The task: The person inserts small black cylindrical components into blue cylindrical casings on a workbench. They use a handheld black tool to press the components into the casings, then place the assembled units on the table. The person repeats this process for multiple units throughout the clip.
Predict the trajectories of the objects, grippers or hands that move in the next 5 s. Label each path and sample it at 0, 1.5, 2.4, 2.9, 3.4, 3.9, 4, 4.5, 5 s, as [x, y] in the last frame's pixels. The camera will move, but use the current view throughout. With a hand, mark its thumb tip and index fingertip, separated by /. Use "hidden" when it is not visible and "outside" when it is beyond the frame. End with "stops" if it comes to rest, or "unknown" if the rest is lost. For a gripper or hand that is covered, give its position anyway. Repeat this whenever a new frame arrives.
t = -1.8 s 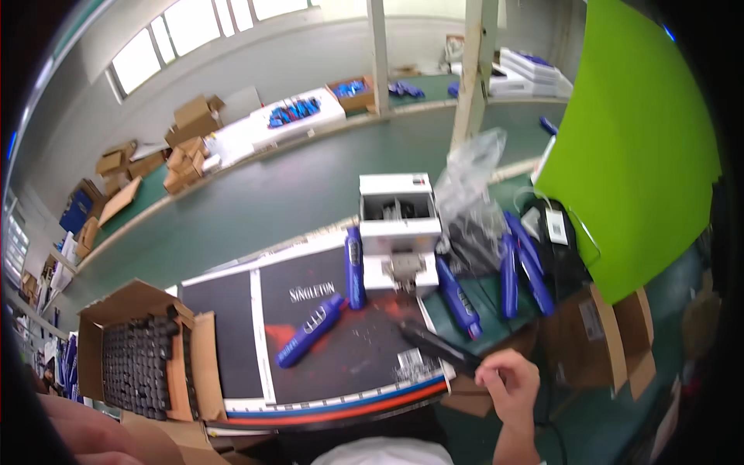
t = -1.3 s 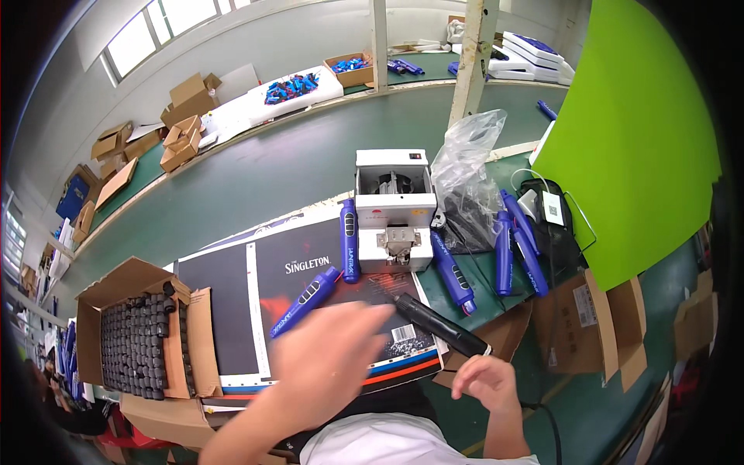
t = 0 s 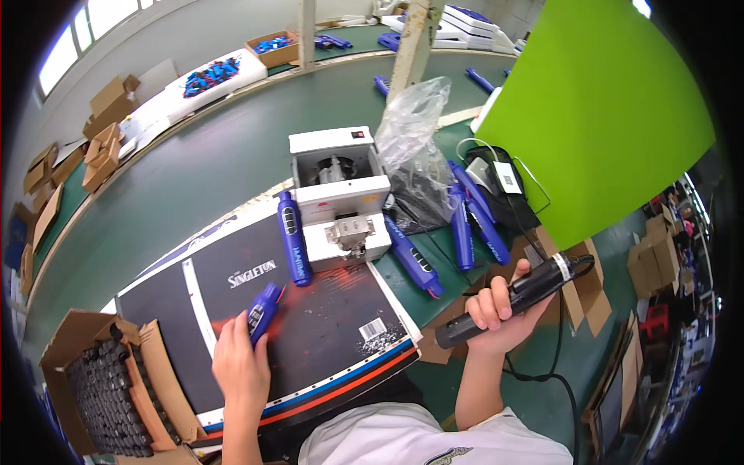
black electric screwdriver: [514, 300] [486, 324] [464, 300] [467, 299] [473, 288] [467, 285] stops
blue cylindrical casing: [260, 316] [253, 344] stops
blue cylindrical casing: [413, 258] [431, 294] [313, 371] [318, 367] [300, 361] [291, 373] [290, 376] [287, 376] [274, 381]
left hand: [261, 340]/[244, 316] [432, 315]/[427, 268] [329, 382]/[331, 353] [332, 380]/[336, 355] [313, 379]/[301, 347] [308, 385]/[289, 363] [307, 386]/[288, 365] [307, 388]/[283, 363] [261, 368]/[285, 358]
right hand: [553, 289]/[527, 257] [524, 300]/[501, 304] [498, 269]/[473, 260] [500, 266]/[477, 258] [515, 253]/[480, 243] [506, 248]/[472, 246] [505, 249]/[471, 247] [502, 250]/[468, 247] [500, 247]/[464, 240]

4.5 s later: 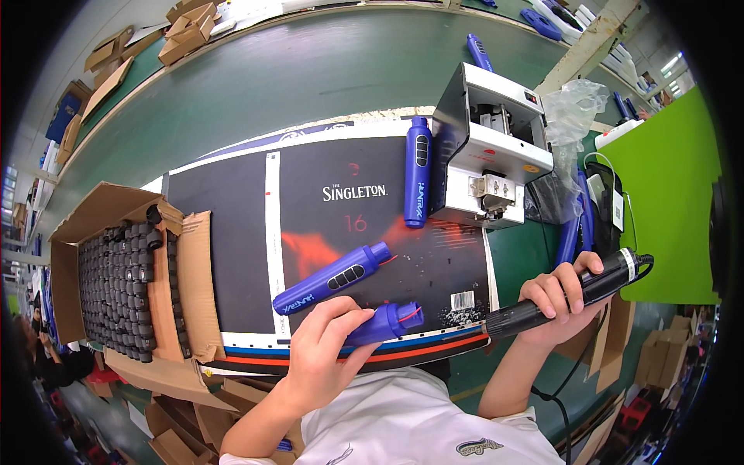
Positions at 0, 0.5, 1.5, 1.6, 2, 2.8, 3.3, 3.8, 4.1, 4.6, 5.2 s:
black electric screwdriver: [563, 295] [562, 292] [621, 223] [618, 223] [589, 246] [625, 239] [615, 215] [593, 221] [567, 281] [544, 305] [515, 330]
blue cylindrical casing: [366, 327] [353, 330] [357, 311] [357, 313] [352, 314] [355, 296] [356, 298] [357, 298] [358, 301] [360, 309] [360, 309]
left hand: [374, 342]/[366, 310] [341, 310]/[365, 303] [367, 330]/[373, 294] [373, 331]/[376, 293] [394, 295]/[398, 286] [363, 312]/[371, 280] [365, 312]/[369, 282] [371, 314]/[374, 283] [375, 313]/[378, 286] [380, 322]/[382, 299] [373, 321]/[384, 296]
right hand: [613, 279]/[599, 264] [612, 276]/[597, 255] [676, 252]/[656, 176] [673, 246]/[653, 175] [647, 241]/[636, 205] [682, 293]/[662, 203] [669, 270]/[619, 189] [669, 240]/[614, 177] [649, 327]/[605, 253] [616, 380]/[577, 293] [541, 385]/[502, 353]

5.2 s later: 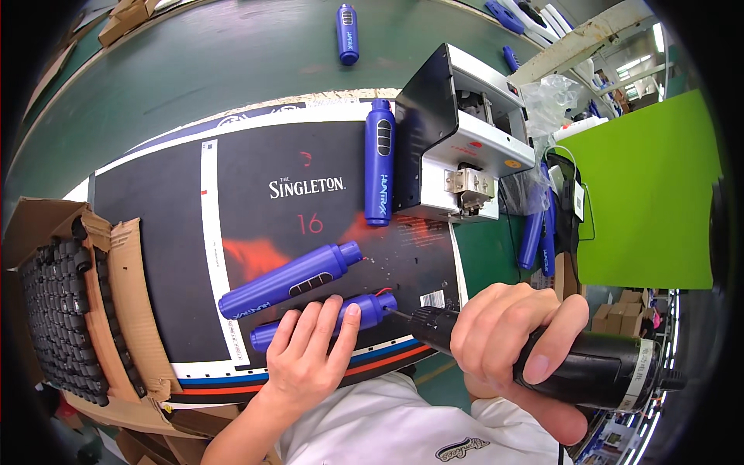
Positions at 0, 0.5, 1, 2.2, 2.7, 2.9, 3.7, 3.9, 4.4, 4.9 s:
black electric screwdriver: [537, 352] [517, 375] [509, 382] [421, 330] [404, 330] [411, 327] [434, 321] [425, 320] [439, 318] [478, 312]
blue cylindrical casing: [324, 322] [323, 324] [323, 323] [306, 359] [312, 352] [315, 350] [358, 300] [341, 303] [386, 321] [400, 319]
small black cylindrical cap: hidden hidden hidden hidden hidden hidden [71, 303] [82, 306] [209, 397] [257, 380]
left hand: [340, 333]/[351, 306] [342, 334]/[353, 307] [344, 336]/[353, 309] [325, 390]/[296, 326] [292, 410]/[249, 348] [263, 401]/[235, 376] [81, 305]/[66, 297] [88, 315]/[73, 305] [235, 417]/[193, 369] [270, 404]/[230, 347]
right hand: [570, 403]/[526, 378] outside/[494, 389] [504, 414]/[474, 402] [403, 322]/[384, 286] [383, 331]/[388, 293] [388, 333]/[398, 291] [419, 321]/[436, 276] [406, 319]/[416, 273] [434, 327]/[441, 280] [464, 325]/[474, 279]

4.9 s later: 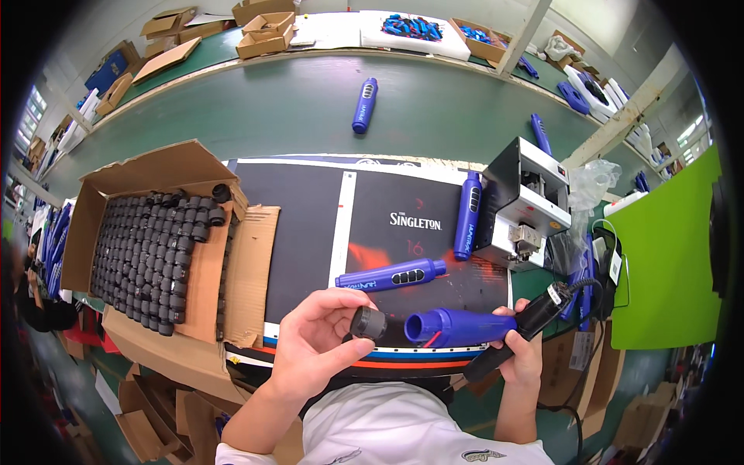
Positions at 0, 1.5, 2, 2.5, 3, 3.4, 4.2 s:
black electric screwdriver: [518, 330] [517, 316] [504, 315] [564, 331] [553, 341] [530, 325] [514, 315]
blue cylindrical casing: [462, 328] [445, 308] [424, 308] [398, 333] [397, 313] [399, 268] [401, 126]
small black cylindrical cap: [369, 323] [388, 318] hidden hidden hidden [403, 322] [375, 84]
left hand: [367, 347]/[360, 294] [394, 329]/[394, 307] [439, 326]/[456, 295] [423, 318]/[438, 307] [425, 301]/[424, 287] [424, 236]/[408, 227] [404, 145]/[414, 137]
right hand: [507, 335]/[520, 307] [457, 322]/[494, 287] [446, 340]/[482, 293] [552, 321]/[561, 293] [564, 324]/[565, 306] [549, 306]/[543, 294] [530, 305]/[521, 295]

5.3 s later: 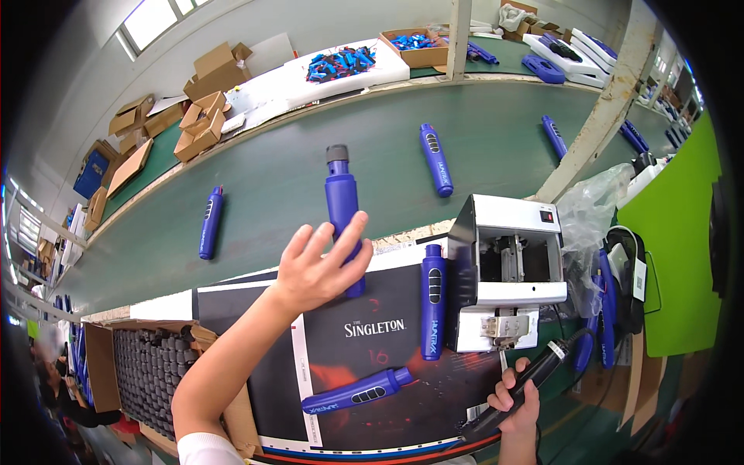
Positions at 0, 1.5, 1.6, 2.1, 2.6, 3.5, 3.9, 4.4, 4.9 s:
black electric screwdriver: [516, 389] [517, 389] [518, 387] [522, 393] [515, 391] [511, 393] [545, 400] [601, 393] [609, 377]
blue cylindrical casing: [344, 221] [257, 284] [291, 231] [293, 225] stops
blue cylindrical casing: [210, 223] [210, 223] [210, 223] [185, 242] [374, 279] [408, 303] stops
blue cylindrical casing: [436, 159] [436, 159] [436, 159] [436, 159] [436, 159] [336, 261] [389, 439] [397, 428] [395, 425]
small black cylindrical cap: [337, 153] [302, 309] [298, 279] [291, 181] stops
left hand: [349, 246]/[359, 242] [273, 264]/[263, 259] [294, 233]/[296, 209] [200, 208]/[196, 200] [379, 271]/[363, 261] [330, 275]/[326, 247] [371, 445]/[377, 421] [385, 433]/[399, 414] [388, 432]/[396, 413]
right hand: [532, 382]/[521, 367] [539, 368]/[529, 355] [538, 369]/[529, 356] [545, 380]/[535, 366] [534, 380]/[524, 365] [525, 382]/[516, 366] [583, 383]/[562, 366] [652, 392]/[635, 372] [651, 382]/[622, 357]

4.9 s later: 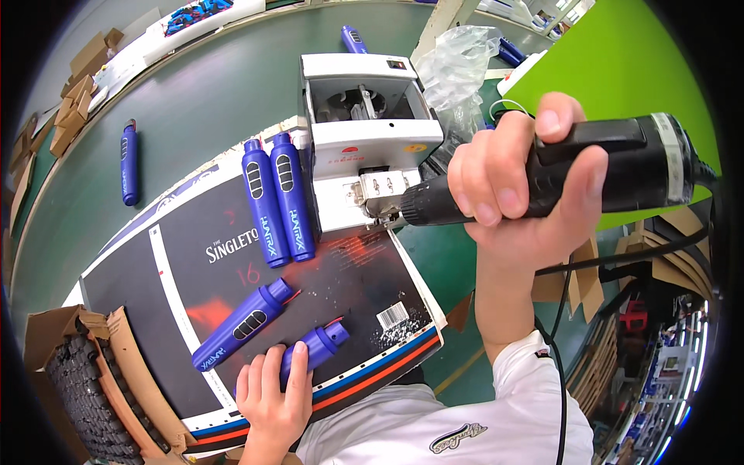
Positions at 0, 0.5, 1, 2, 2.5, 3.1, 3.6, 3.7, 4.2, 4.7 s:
black electric screwdriver: [546, 172] [482, 122] [451, 360] [378, 409] [392, 419] [379, 357] [376, 341] [383, 342] [431, 319] [445, 309]
blue cylindrical casing: [298, 358] [298, 358] [295, 361] [294, 362] [294, 363] [233, 400] [293, 303] [300, 306] [348, 314] [368, 323]
small black cylindrical cap: hidden hidden hidden hidden hidden hidden [87, 354] [87, 349] [206, 431] [242, 406]
left hand: [304, 373]/[298, 345] [307, 372]/[301, 345] [313, 369]/[306, 340] [307, 371]/[308, 340] [309, 373]/[308, 343] [265, 431]/[211, 381] [97, 361]/[80, 353] [95, 355]/[78, 346] [231, 443]/[191, 415] [256, 418]/[227, 397]
right hand: [618, 165]/[550, 128] [496, 55]/[434, 69] [554, 433]/[507, 350] outside/[380, 421] outside/[364, 441] [370, 353]/[340, 316] [366, 335]/[355, 286] [374, 335]/[360, 289] [423, 324]/[413, 273] [435, 310]/[424, 270]

